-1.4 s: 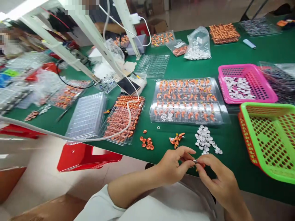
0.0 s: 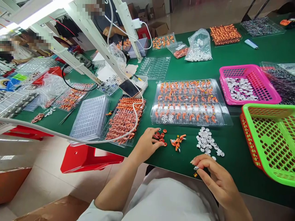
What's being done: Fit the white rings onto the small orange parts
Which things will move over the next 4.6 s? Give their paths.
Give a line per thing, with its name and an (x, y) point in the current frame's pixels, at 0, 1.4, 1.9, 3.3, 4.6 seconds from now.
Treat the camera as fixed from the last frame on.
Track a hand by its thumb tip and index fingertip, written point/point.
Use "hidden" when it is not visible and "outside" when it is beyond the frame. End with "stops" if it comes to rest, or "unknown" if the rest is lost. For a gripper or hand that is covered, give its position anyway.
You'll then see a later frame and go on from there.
small orange part with yellow tip: (196, 171) (199, 167) (200, 166) (201, 163) (202, 162)
round orange cap: (158, 138) (192, 152) hidden (196, 159) hidden
left hand: (163, 142)/(160, 129) (192, 155)/(198, 156) (196, 157)/(200, 155) (199, 161)/(204, 159) (198, 161)/(207, 161)
right hand: (201, 170)/(198, 172) (204, 170)/(202, 169) (205, 168)/(204, 168) (205, 161)/(206, 167) (203, 162)/(204, 165)

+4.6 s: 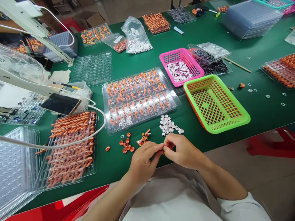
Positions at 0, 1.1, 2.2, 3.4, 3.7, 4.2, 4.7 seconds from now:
small orange part with yellow tip: (165, 149) (162, 150) (164, 152) (158, 153) (159, 153) (160, 151) (160, 154)
left hand: (161, 150)/(167, 147) (161, 151)/(162, 148) (162, 152)/(164, 148) (158, 153)/(159, 150) (158, 154)/(159, 154) (157, 152)/(163, 151) (158, 152)/(163, 152)
right hand: (166, 148)/(168, 151) (164, 149)/(166, 152) (165, 148)/(168, 153) (161, 150)/(161, 151) (161, 148)/(163, 148) stops

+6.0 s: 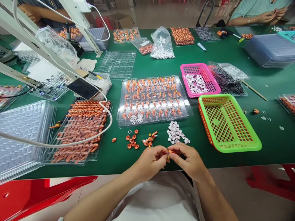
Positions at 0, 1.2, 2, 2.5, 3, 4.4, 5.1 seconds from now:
left hand: (167, 156)/(171, 159) (166, 157)/(173, 156) (168, 156)/(173, 152) (166, 155)/(171, 152) (165, 158)/(173, 153) (164, 155)/(167, 153) (165, 155)/(167, 152)
right hand: (171, 154)/(168, 153) (170, 153)/(167, 154) (173, 153)/(172, 157) stops

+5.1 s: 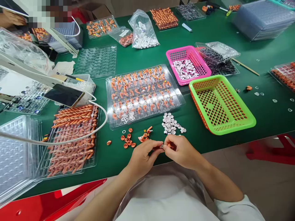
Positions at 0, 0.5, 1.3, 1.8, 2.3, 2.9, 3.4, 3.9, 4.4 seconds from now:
right hand: (165, 147)/(168, 151) (166, 148)/(168, 151) (167, 148)/(169, 151) (167, 148)/(170, 151) (167, 149)/(170, 153) (164, 148)/(165, 151) (164, 148)/(159, 151) (164, 146)/(160, 149) (166, 144)/(161, 145)

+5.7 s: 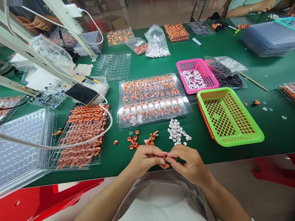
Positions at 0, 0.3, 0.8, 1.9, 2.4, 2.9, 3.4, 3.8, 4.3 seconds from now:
small orange part with yellow tip: (165, 163) (166, 165) (167, 150) (169, 153) (171, 150) (172, 153) (170, 153) (173, 150) (171, 150)
round orange cap: (165, 159) (164, 160) (166, 147) (168, 152) (169, 150) (170, 153) (168, 153) (172, 149) (169, 149)
left hand: (166, 161)/(167, 155) (166, 163)/(166, 156) (164, 147)/(164, 145) (171, 153)/(170, 151) (171, 151)/(174, 150) (171, 154)/(173, 152) (171, 156)/(172, 154) (172, 150)/(172, 150) (168, 149)/(170, 151)
right hand: (170, 159)/(168, 162) (169, 160)/(169, 164) (167, 155)/(166, 146) (173, 150)/(168, 145) (173, 151)/(170, 149) (172, 154)/(172, 153) (171, 155)/(170, 152) (178, 149)/(174, 147) (175, 149)/(172, 148)

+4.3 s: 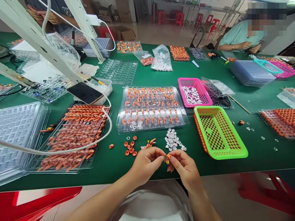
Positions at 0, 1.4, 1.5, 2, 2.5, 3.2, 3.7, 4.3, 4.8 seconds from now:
left hand: (165, 157)/(167, 159) (169, 165)/(169, 162) (170, 165)/(170, 163) (171, 161)/(171, 159) (169, 153)/(170, 151) (168, 155)/(169, 153) (169, 156)/(171, 153) (168, 157)/(170, 154) (168, 161)/(169, 157)
right hand: (172, 157)/(168, 157) (170, 164)/(167, 157) (170, 166)/(166, 158) (172, 160)/(169, 159) (171, 160)/(169, 159) (172, 161)/(170, 160) (172, 157)/(171, 158) (171, 154)/(170, 157) (169, 156)/(169, 157)

